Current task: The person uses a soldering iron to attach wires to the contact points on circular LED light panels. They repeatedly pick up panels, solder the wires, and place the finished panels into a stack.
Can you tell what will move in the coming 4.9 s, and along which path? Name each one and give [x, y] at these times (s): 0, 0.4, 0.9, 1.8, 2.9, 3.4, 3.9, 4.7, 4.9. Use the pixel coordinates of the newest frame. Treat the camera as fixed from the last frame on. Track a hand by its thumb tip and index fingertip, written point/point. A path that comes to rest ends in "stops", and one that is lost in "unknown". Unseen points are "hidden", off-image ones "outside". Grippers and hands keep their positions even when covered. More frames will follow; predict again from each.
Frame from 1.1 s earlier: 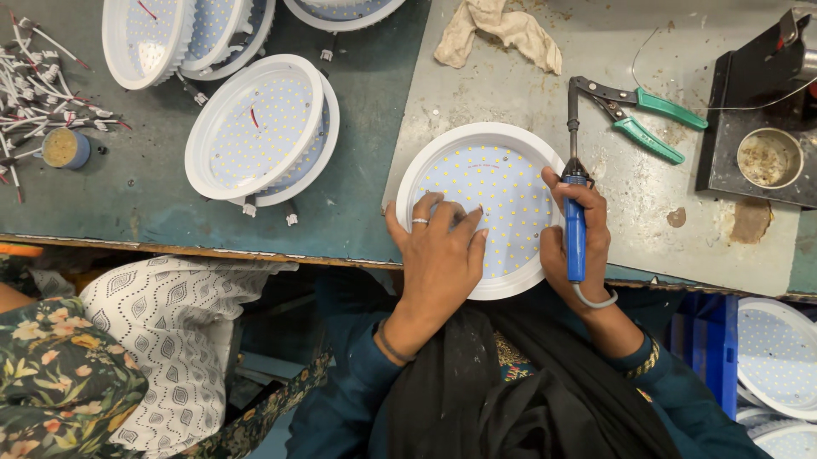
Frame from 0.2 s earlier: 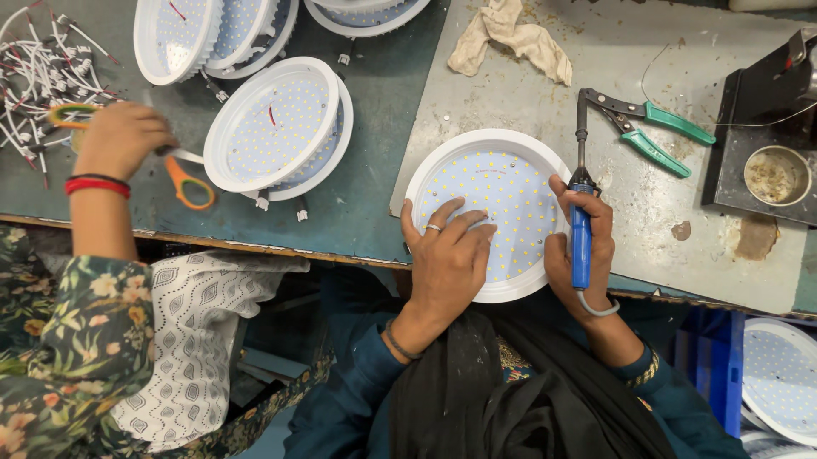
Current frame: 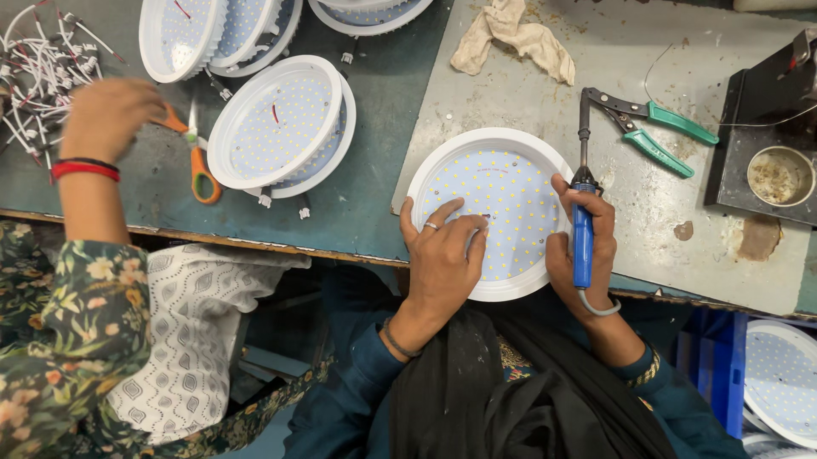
blue soldering iron: [582, 204] [581, 202] [583, 202] [584, 203] [588, 200] [582, 206] [654, 230] [619, 240] [619, 241]
left hand: [483, 232]/[484, 224] [466, 226]/[485, 221] [484, 226]/[479, 226] [484, 217]/[479, 217] [490, 222]/[482, 223] [487, 221]/[484, 218] [477, 211]/[470, 212] stops
right hand: [557, 231]/[572, 191] [559, 233]/[572, 196] [561, 234]/[573, 197] [560, 235]/[573, 197] [563, 226]/[574, 182] [558, 229]/[567, 188] [643, 262]/[683, 209] [615, 228]/[611, 221] [610, 230]/[606, 228]

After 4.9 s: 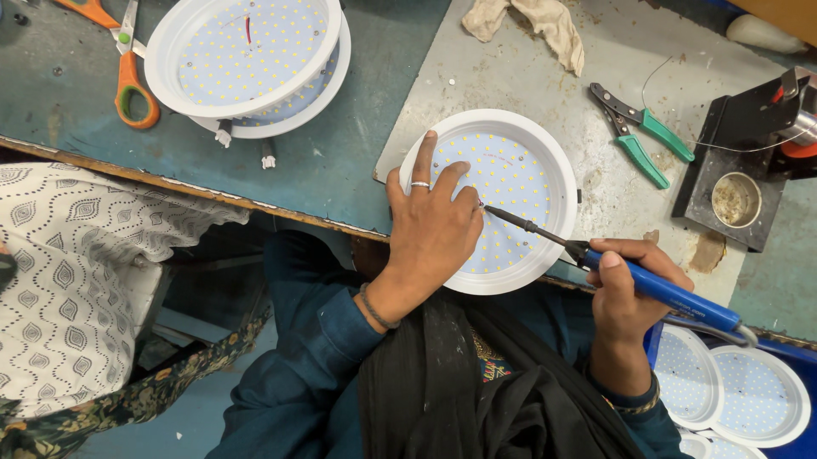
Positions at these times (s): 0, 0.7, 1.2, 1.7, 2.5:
blue soldering iron: [615, 265] [622, 271] [652, 233] [639, 243] [598, 210]
round white LED panel: [488, 201] [490, 204] [486, 211] [461, 191] [485, 221]
left hand: [476, 209]/[467, 203] [476, 211]/[469, 206] [429, 275]/[371, 216] [425, 121]/[439, 101] [466, 234]/[472, 224]
right hand: [611, 254]/[601, 249] [625, 259]/[612, 253] [657, 268]/[659, 222] [618, 281]/[645, 230] [561, 252]/[598, 205]

